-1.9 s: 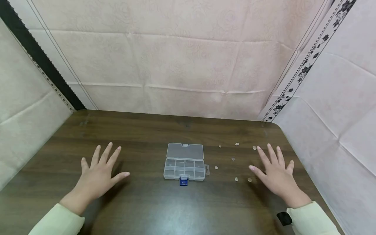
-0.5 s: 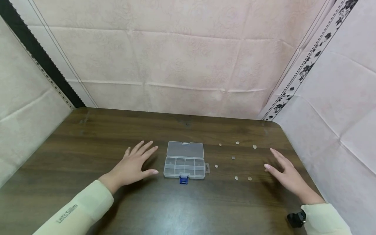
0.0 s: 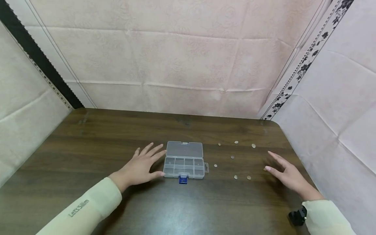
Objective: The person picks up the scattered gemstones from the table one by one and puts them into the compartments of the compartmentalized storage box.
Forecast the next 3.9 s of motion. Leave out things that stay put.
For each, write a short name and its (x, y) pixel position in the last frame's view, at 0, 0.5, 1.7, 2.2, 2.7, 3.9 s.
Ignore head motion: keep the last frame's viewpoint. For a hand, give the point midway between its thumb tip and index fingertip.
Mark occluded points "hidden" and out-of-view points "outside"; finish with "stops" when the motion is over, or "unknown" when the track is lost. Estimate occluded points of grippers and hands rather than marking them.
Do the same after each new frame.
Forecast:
small amber gemstone: (265, 170) (265, 170) (265, 170) (265, 170) (265, 168) (256, 159)
right hand: (265, 159) (265, 160) (262, 167) (262, 168) (262, 169) (255, 161)

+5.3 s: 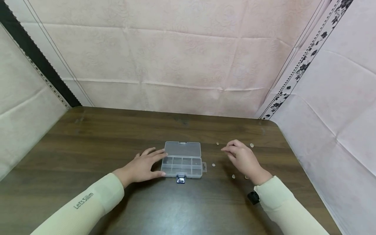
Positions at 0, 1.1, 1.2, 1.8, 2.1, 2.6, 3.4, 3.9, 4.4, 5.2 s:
small amber gemstone: (224, 151) (202, 158) (202, 158) (197, 159) (196, 161) stops
right hand: (223, 152) (203, 158) (201, 159) (196, 161) (195, 163) (192, 157) (215, 152) (230, 151) (241, 154) (244, 164)

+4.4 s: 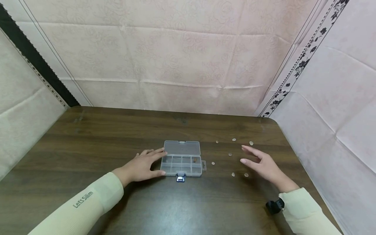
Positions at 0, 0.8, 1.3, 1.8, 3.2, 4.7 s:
small pale beige gemstone: (246, 175) (246, 175) (246, 175) (246, 175) (246, 174) (234, 157)
right hand: (241, 152) (243, 163) (242, 168) (241, 173) (242, 175) (233, 157)

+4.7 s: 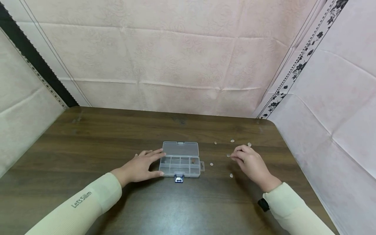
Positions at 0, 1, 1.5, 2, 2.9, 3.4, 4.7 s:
small pale beige gemstone: (232, 158) (209, 154) (199, 154) (193, 154) (186, 160) hidden hidden
right hand: (231, 158) (208, 154) (198, 154) (191, 155) (184, 161) (181, 160) (199, 153)

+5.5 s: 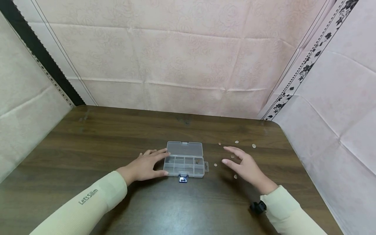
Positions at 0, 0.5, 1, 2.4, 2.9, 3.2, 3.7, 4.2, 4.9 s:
small whitish gemstone: (236, 177) (236, 177) (236, 177) (236, 177) (236, 177) (236, 177) (235, 176) (234, 175) (230, 166)
right hand: (222, 154) (228, 158) (230, 163) (231, 175) (231, 176) (231, 176) (231, 176) (230, 175) (228, 167)

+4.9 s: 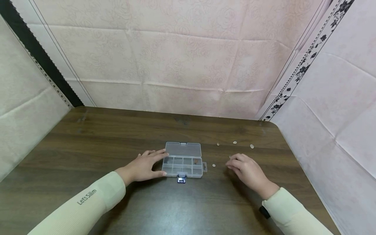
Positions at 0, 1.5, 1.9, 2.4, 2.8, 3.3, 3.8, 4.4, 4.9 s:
small whitish gemstone: (228, 166) (205, 154) (197, 153) (188, 154) (183, 156) (179, 159) (178, 159) hidden hidden
right hand: (227, 167) (204, 155) (195, 154) (186, 155) (181, 157) (177, 161) (176, 161) (173, 154) (186, 151)

